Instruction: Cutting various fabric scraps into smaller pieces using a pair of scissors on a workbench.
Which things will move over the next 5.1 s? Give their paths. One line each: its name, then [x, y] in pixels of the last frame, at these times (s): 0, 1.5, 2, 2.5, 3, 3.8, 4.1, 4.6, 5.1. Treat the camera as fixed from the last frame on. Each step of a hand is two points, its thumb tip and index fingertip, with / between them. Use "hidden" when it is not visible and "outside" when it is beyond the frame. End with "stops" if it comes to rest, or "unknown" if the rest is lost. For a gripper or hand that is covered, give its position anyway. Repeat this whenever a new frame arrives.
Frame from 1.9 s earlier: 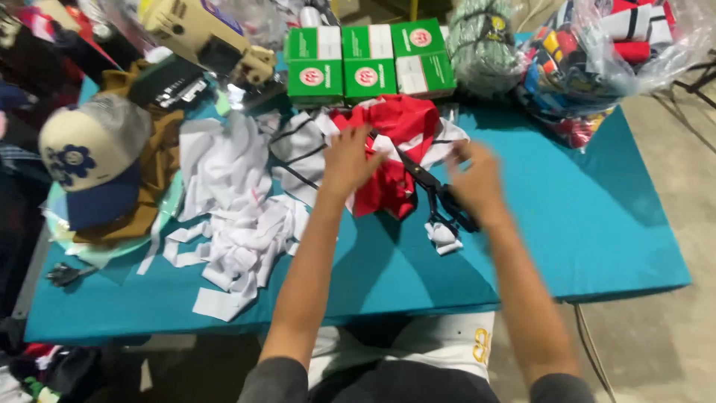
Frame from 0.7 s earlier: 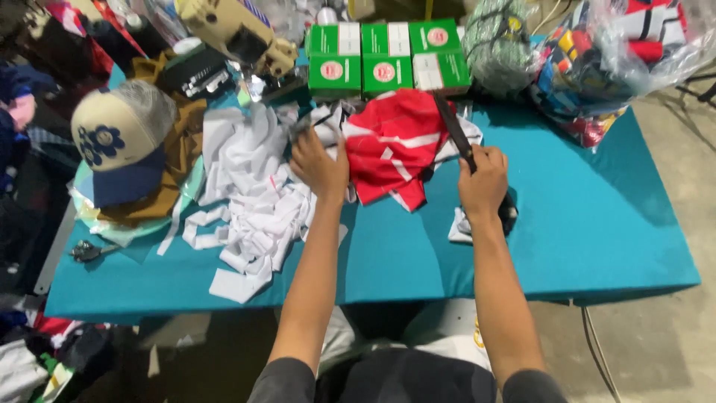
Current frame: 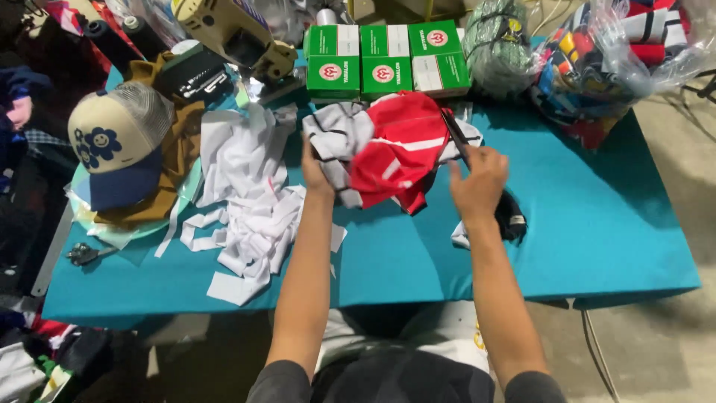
large black scissors: [465, 152] [507, 222] stops
white fabric with black stripes: [338, 137] [413, 150] [399, 154] [398, 167] [378, 152] [397, 41] [403, 129] [403, 136] [418, 143]
red fabric with white stripes: [397, 148] [472, 205] stops
left hand: [314, 126]/[326, 120] [414, 175]/[418, 166] [347, 122]/[360, 128] [395, 163]/[389, 153] [329, 104]/[351, 103] [298, 55]/[274, 27] [342, 138]/[315, 137] [382, 159]/[360, 129] [349, 144]/[368, 107]
right hand: [450, 168]/[463, 152] [423, 170]/[427, 165] [436, 165]/[437, 155] [409, 196]/[405, 175] [422, 181]/[427, 175] [497, 54]/[501, 38] [474, 160]/[460, 137] [452, 173]/[439, 157] [492, 148]/[481, 122]

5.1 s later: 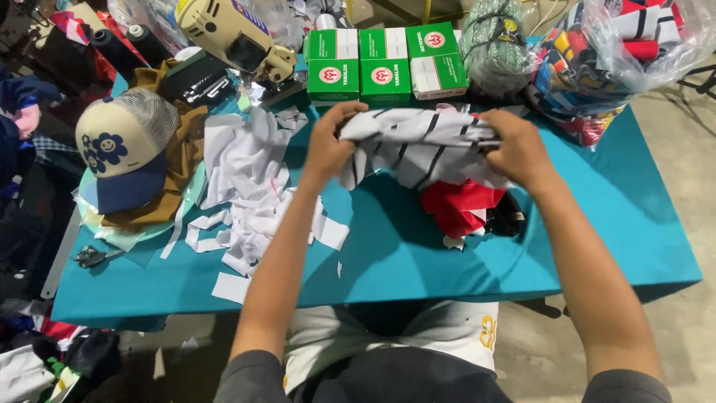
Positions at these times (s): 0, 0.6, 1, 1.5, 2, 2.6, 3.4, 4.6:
white fabric with black stripes: [416, 143] [433, 150] [450, 153] [448, 159] [438, 156] [410, 171] [396, 144] [373, 169]
left hand: [348, 146]/[365, 109] [414, 148]/[403, 137] [416, 185]/[425, 165] [399, 206]/[409, 193] [323, 150]/[338, 130] [386, 170]/[385, 183] [322, 67]/[345, 62] [352, 123]/[349, 134]
right hand: [489, 147]/[478, 121] [532, 125]/[508, 115] [447, 204]/[442, 159] [490, 182]/[479, 166] [560, 135]/[547, 122] [440, 183]/[444, 152] [485, 169]/[477, 153] [416, 196]/[413, 182]

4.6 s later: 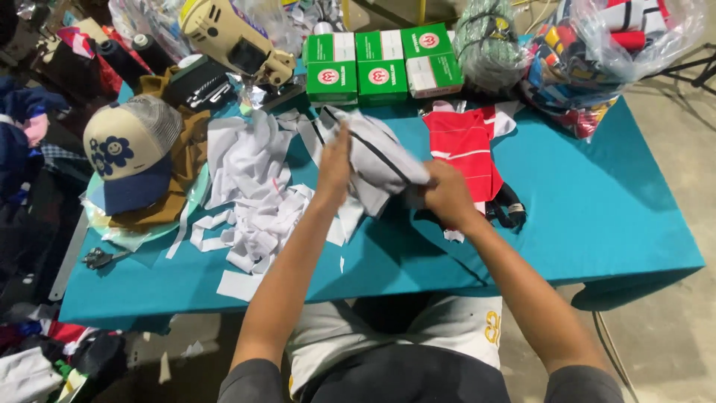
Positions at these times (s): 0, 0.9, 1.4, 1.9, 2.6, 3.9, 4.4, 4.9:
white fabric with black stripes: [373, 162] [380, 178] [358, 169] [393, 62] [411, 129] [413, 118] [409, 121] [408, 91]
left hand: [351, 115]/[349, 130] [387, 199]/[377, 189] [382, 207]/[371, 185] [331, 16]/[336, 5] [353, 153]/[364, 133] [386, 217]/[382, 211] [347, 194]/[344, 175] [360, 124]/[358, 141]
right hand: [415, 188]/[412, 173] [440, 183]/[431, 176] [405, 198]/[401, 173] [445, 25]/outside [453, 160]/[450, 148] [476, 180]/[484, 172] [402, 176]/[402, 159] [453, 99]/[457, 114]

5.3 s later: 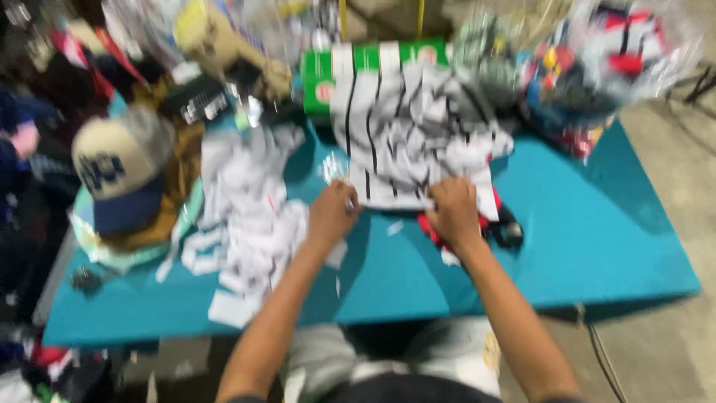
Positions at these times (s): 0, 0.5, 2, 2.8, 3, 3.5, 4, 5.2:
large black scissors: [507, 229] [507, 229] [507, 229] [507, 229] [505, 234] [499, 244] [495, 254] [500, 260]
white fabric with black stripes: [416, 137] [415, 138] [417, 141] [415, 132] [413, 135] [409, 135] [416, 131] [432, 105]
red fabric with white stripes: [434, 227] [434, 227] [434, 227] [434, 227] [434, 227] [434, 227] [480, 212] [437, 200]
left hand: [359, 206]/[352, 203] [371, 204]/[372, 205] [385, 188]/[378, 190] [353, 108]/[371, 116] [352, 158]/[369, 168] [374, 166]/[374, 165] [362, 159]/[378, 160] [401, 86]/[380, 101]
right hand: [433, 209]/[433, 197] [441, 206]/[440, 210] [403, 207]/[396, 204] [394, 210]/[391, 196] [466, 209]/[465, 204] [478, 226]/[496, 212] [507, 219]/[494, 220] [575, 292]/[519, 269]

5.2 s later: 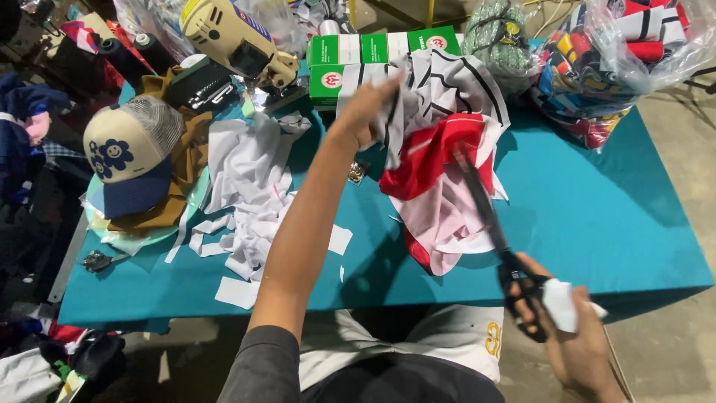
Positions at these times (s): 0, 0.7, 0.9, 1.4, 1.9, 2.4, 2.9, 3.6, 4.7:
large black scissors: [501, 249] [442, 207] [440, 215] [448, 238] [424, 204] [408, 170] [411, 159] [415, 166] [411, 165]
white fabric with black stripes: [436, 90] [417, 107] [411, 110] [428, 85] [422, 87] [417, 93] [411, 86] stops
red fabric with white stripes: [441, 188] [450, 171] stops
left hand: [404, 70]/[384, 86] [369, 89]/[370, 99] [374, 99]/[373, 109] outside/[391, 4] [421, 64]/[407, 46] [370, 67]/[359, 48] [390, 90]/[365, 60] [399, 89]/[379, 59] [371, 78]/[359, 55]
right hand: [579, 282]/[523, 259] [491, 213]/[469, 225] [490, 244]/[475, 247] [486, 291]/[435, 266] [446, 278]/[412, 235] [405, 232]/[405, 217] [414, 227]/[410, 216] [426, 227]/[409, 201] [418, 233]/[411, 207]

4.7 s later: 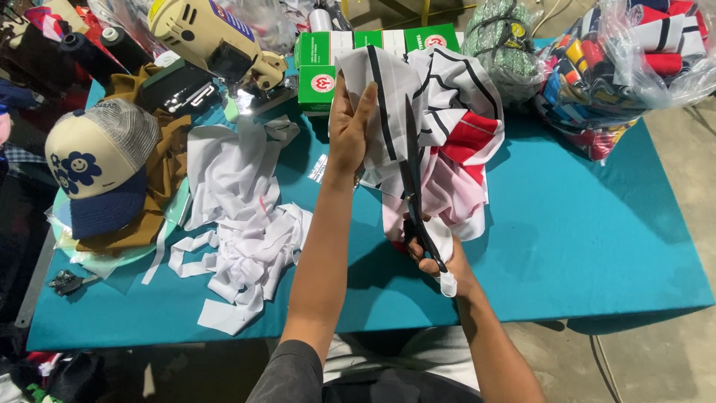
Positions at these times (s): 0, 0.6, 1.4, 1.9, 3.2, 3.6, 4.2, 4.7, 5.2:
large black scissors: [413, 193] [413, 193] [414, 194] [416, 192] [414, 191] [414, 191] [427, 190] [437, 185] [440, 187]
left hand: [369, 91]/[355, 61] [375, 93]/[358, 63] [372, 94]/[359, 62] [369, 92]/[353, 59] [373, 97]/[352, 63] [376, 98]/[354, 62] [420, 123]/[396, 71] [436, 132]/[414, 78] [437, 129]/[412, 75]
right hand: [419, 265]/[411, 232] [422, 266]/[410, 230] [410, 259]/[424, 251] [410, 255]/[429, 253] [409, 255]/[417, 232] [407, 255]/[420, 236] [434, 269]/[409, 222] [430, 256]/[420, 212] [435, 263]/[424, 216]

